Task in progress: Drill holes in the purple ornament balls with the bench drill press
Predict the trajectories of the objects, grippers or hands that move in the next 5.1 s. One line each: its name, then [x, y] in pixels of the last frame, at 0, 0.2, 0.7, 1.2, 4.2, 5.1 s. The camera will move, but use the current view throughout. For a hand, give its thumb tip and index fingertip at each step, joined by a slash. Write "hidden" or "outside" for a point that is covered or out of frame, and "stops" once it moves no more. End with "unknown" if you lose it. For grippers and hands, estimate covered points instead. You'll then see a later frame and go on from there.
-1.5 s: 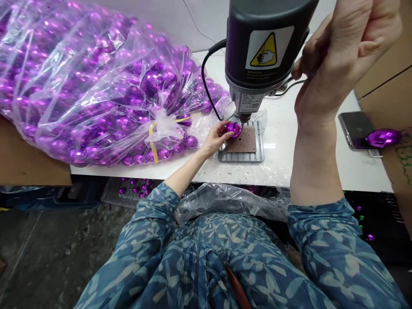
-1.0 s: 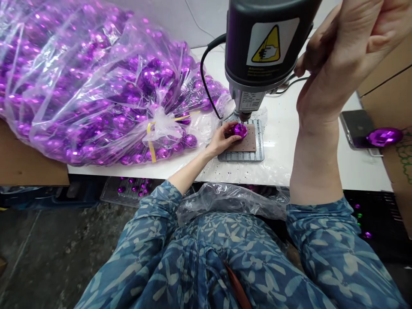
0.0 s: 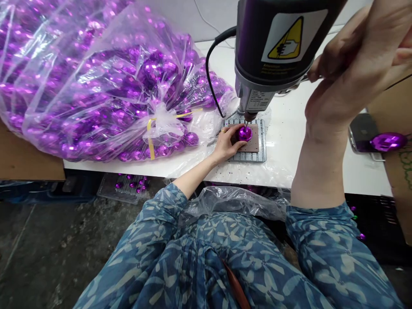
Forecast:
drill press feed lever: [309, 76] [303, 83] [299, 89] [297, 92] [315, 78] [317, 78]
shiny purple ornament ball: hidden hidden hidden hidden [221, 132] [240, 129]
left hand: [247, 142]/[244, 125] [247, 142]/[244, 126] [247, 143]/[244, 126] [246, 143]/[244, 126] [216, 119]/[228, 128] [242, 136]/[239, 122]
right hand: outside/[340, 17] [381, 20]/[343, 76] [354, 71]/[322, 108] [321, 108]/[319, 126] unknown

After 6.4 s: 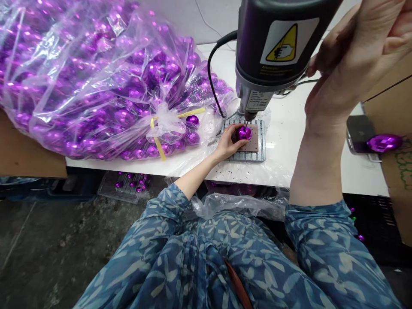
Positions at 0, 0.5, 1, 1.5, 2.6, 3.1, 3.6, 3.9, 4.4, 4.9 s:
drill press feed lever: [310, 81] [299, 85] [296, 90] [294, 93] hidden [310, 78] [309, 78] [310, 79] stops
shiny purple ornament ball: [192, 122] [192, 122] [192, 122] [192, 122] [192, 122] [203, 122] [215, 122] [221, 131] [233, 128] [241, 130]
left hand: [249, 141]/[244, 126] [249, 141]/[244, 126] [249, 141]/[245, 127] [250, 141]/[245, 127] [224, 195]/[227, 192] [203, 119]/[203, 114] [205, 111]/[218, 116] [220, 121]/[225, 128] [236, 135]/[231, 121] [242, 139]/[241, 122]
right hand: outside/[344, 1] [387, 29]/[336, 78] [333, 87]/[317, 113] [316, 113]/[304, 124] unknown

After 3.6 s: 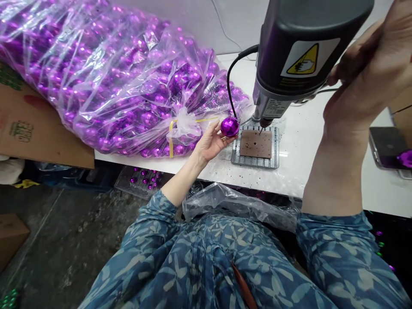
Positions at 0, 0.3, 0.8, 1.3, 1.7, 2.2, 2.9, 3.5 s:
drill press feed lever: [328, 89] [329, 90] [330, 91] [331, 92] [332, 91] [332, 91] [315, 98] [312, 103]
shiny purple ornament ball: [229, 127] [235, 136] [247, 134] [255, 136] [257, 139] stops
left hand: [221, 116]/[232, 122] [234, 126]/[238, 133] [249, 141]/[244, 127] [254, 145]/[254, 129] [254, 148]/[259, 133] [262, 148]/[258, 133] stops
right hand: outside/[365, 49] outside/[377, 44] outside/[372, 46] outside/[370, 49] outside/[366, 48] outside/[364, 43] [374, 84]/[337, 117] [339, 117]/[332, 133]

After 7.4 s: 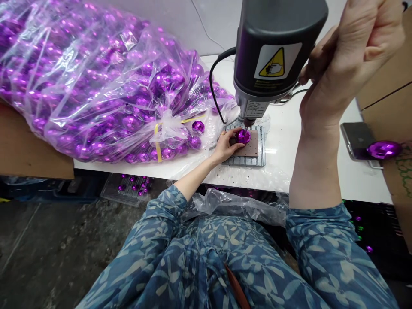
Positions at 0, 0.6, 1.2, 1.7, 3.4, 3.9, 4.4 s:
drill press feed lever: [303, 90] [301, 90] [289, 96] [289, 100] hidden hidden hidden
shiny purple ornament ball: [198, 128] [198, 128] [198, 128] [198, 128] [198, 128] [209, 131] [221, 133]
left hand: [244, 144]/[241, 130] [249, 145]/[243, 132] [249, 145]/[243, 133] [249, 145]/[244, 133] [232, 184]/[231, 184] [212, 125]/[211, 120] [216, 125]/[223, 132]
right hand: outside/[346, 44] outside/[343, 47] [339, 68]/[323, 102] [326, 101]/[309, 119] unknown

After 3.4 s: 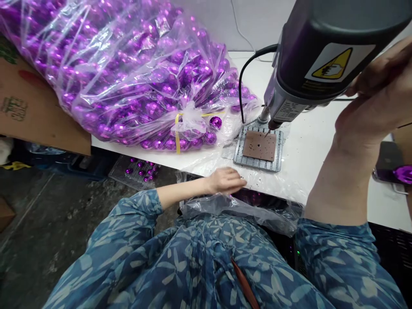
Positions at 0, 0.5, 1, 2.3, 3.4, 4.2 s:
drill press feed lever: hidden hidden hidden [350, 99] [332, 105] [326, 110]
shiny purple ornament ball: [216, 123] [227, 127] [240, 133] [262, 142] stops
left hand: [244, 185]/[241, 185] [230, 123]/[229, 117] [238, 124]/[241, 132] [264, 151]/[261, 136] stops

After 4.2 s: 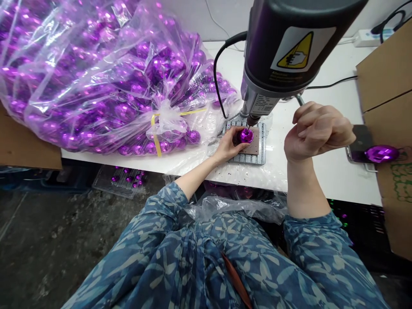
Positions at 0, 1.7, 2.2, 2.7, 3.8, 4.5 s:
drill press feed lever: [299, 100] [321, 78] [321, 81] hidden [321, 88] [312, 88]
shiny purple ornament ball: hidden hidden [208, 115] [218, 137] [243, 134] [246, 135]
left hand: [250, 144]/[244, 130] [223, 107]/[226, 101] [206, 99]/[211, 106] [211, 125]/[218, 122] [246, 142]/[243, 127] [251, 142]/[246, 130]

